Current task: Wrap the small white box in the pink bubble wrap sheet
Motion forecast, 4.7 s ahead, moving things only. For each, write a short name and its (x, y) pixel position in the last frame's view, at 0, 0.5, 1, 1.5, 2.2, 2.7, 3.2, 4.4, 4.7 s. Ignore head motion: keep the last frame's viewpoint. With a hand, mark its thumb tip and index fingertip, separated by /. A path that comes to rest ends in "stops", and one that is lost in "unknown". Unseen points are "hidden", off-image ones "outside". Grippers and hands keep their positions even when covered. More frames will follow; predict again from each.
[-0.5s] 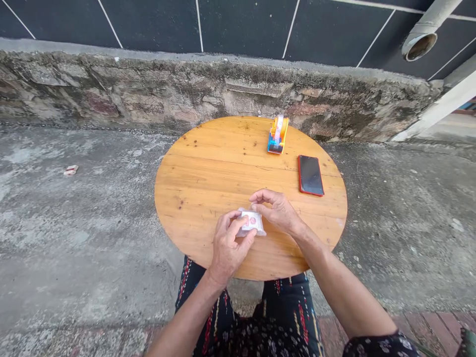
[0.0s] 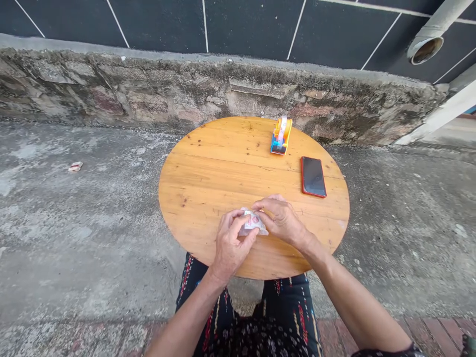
small white box in pale pink bubble wrap: (252, 222) (252, 223) (254, 222) (255, 221) (255, 222) (254, 221) (262, 214) stops
left hand: (254, 228)/(253, 219) (253, 228)/(248, 214) (253, 228)/(249, 213) (254, 229)/(256, 216) (254, 229)/(253, 213) (246, 232)/(242, 209) (255, 223)/(252, 202) (255, 227)/(255, 210) (250, 231)/(256, 211)
right hand: (257, 212)/(250, 211) (265, 223)/(251, 221) (278, 214)/(270, 205) (274, 208)/(267, 198) (275, 222)/(269, 206) (262, 232)/(267, 202) (269, 224)/(273, 202) (273, 228)/(271, 225) (274, 229)/(271, 219)

